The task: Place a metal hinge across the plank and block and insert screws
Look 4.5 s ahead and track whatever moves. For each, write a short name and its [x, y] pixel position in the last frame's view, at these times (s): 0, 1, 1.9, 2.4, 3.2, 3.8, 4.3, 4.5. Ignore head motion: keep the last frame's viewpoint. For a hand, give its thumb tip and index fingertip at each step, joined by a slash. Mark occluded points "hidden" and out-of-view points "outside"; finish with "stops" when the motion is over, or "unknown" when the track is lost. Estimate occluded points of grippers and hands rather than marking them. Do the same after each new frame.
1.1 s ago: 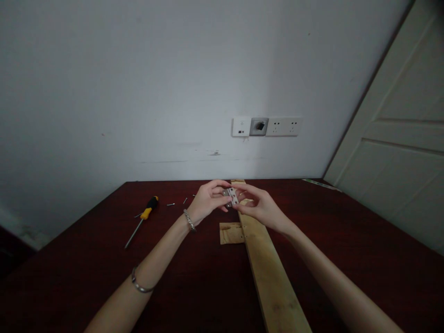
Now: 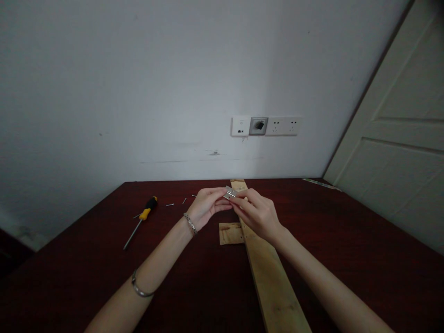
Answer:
small metal hinge: [230, 193] [231, 195] [231, 199] [230, 195] [231, 198] [231, 201] [241, 213] [244, 220]
left hand: [228, 191]/[233, 192] [231, 199]/[230, 201] [231, 199]/[235, 188] [230, 195]/[228, 196] [228, 197]/[226, 196] [230, 199]/[228, 200] [240, 225]/[242, 205] [240, 232]/[241, 214]
right hand: [237, 206]/[231, 202] [234, 199]/[233, 200] [234, 203]/[232, 201] [234, 200]/[230, 202] [234, 199]/[232, 198] [232, 212]/[229, 194] [244, 224]/[237, 206] [246, 231]/[239, 213]

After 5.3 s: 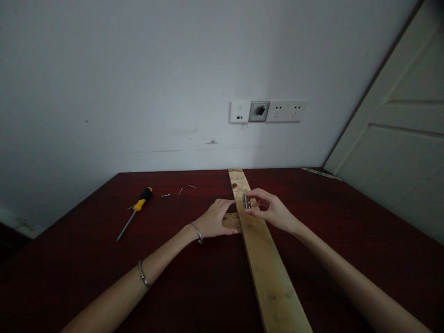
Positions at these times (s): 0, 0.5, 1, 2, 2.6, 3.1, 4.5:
small metal hinge: [246, 202] [239, 209] [240, 209] [241, 222] stops
left hand: [237, 235]/[238, 203] [241, 222]/[243, 199] [241, 220]/[242, 199] [239, 232]/[239, 218] stops
right hand: [247, 211]/[243, 196] [241, 219]/[236, 201] [242, 219]/[236, 201] [244, 231]/[237, 217] [245, 230]/[240, 217] [247, 229]/[242, 217] [248, 228]/[242, 218]

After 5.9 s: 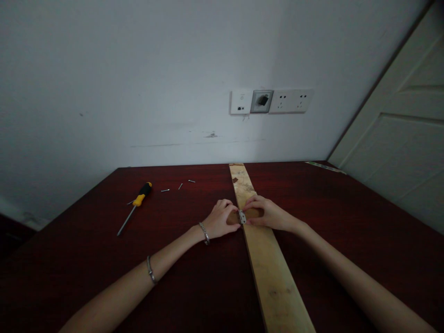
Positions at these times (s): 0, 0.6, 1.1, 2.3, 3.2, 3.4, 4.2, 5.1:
left hand: [240, 228]/[239, 214] [239, 228]/[239, 213] [240, 228]/[239, 213] [240, 228]/[240, 212] [240, 233]/[239, 209] [239, 233]/[239, 208] [239, 232]/[239, 208] [223, 204]/[228, 194]
right hand: [248, 223]/[243, 212] [248, 223]/[243, 213] [248, 223]/[243, 213] [249, 223]/[244, 213] [249, 223]/[243, 212] [249, 223]/[244, 212] [250, 223]/[243, 212] [271, 191]/[268, 192]

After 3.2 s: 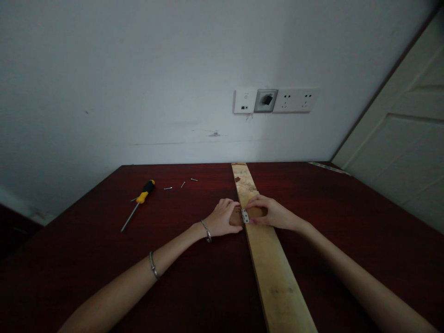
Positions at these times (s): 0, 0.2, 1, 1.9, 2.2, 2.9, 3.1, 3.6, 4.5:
left hand: [242, 231]/[242, 208] [241, 231]/[242, 207] [241, 231]/[242, 207] [225, 203]/[231, 193] [220, 202]/[225, 194] [242, 227]/[242, 210] stops
right hand: [251, 222]/[246, 211] [251, 222]/[246, 211] [252, 222]/[246, 211] [274, 191]/[270, 192] [270, 194]/[267, 194] [251, 223]/[244, 208] stops

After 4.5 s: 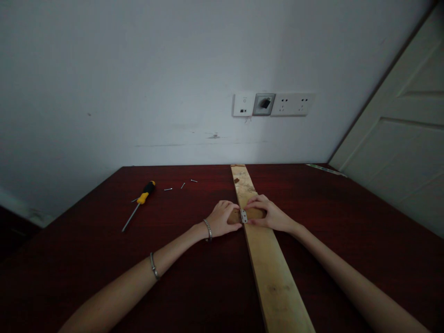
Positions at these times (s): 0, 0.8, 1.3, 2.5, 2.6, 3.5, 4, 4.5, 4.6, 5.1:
left hand: [241, 227]/[240, 212] [241, 227]/[239, 211] [241, 227]/[241, 213] [226, 213]/[236, 203] [220, 203]/[228, 200] [161, 160]/[163, 158] [125, 190]/[126, 191] [133, 200]/[133, 201] [134, 200]/[135, 201] [130, 202]/[132, 203]
right hand: [250, 223]/[244, 210] [249, 223]/[244, 211] [249, 223]/[244, 211] [264, 195]/[260, 192] [266, 195]/[263, 192] [269, 195]/[266, 193] [268, 197]/[266, 195] stops

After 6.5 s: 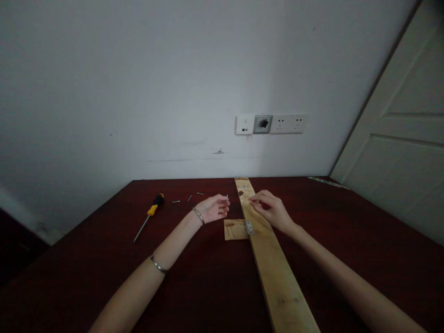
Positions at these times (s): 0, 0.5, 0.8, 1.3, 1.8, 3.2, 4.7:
small silver screw: [228, 198] [233, 202] [233, 203] [245, 202] [247, 218] stops
left hand: [227, 199]/[226, 201] [234, 202]/[234, 204] [235, 203]/[234, 204] [228, 203]/[228, 204] [229, 208]/[230, 210] [229, 209]/[230, 213] [229, 210]/[229, 214]
right hand: [254, 204]/[250, 202] [239, 206]/[231, 203] [239, 206]/[232, 203] [247, 204]/[246, 204] [249, 217]/[248, 218] [249, 222]/[248, 223] [250, 222]/[250, 222]

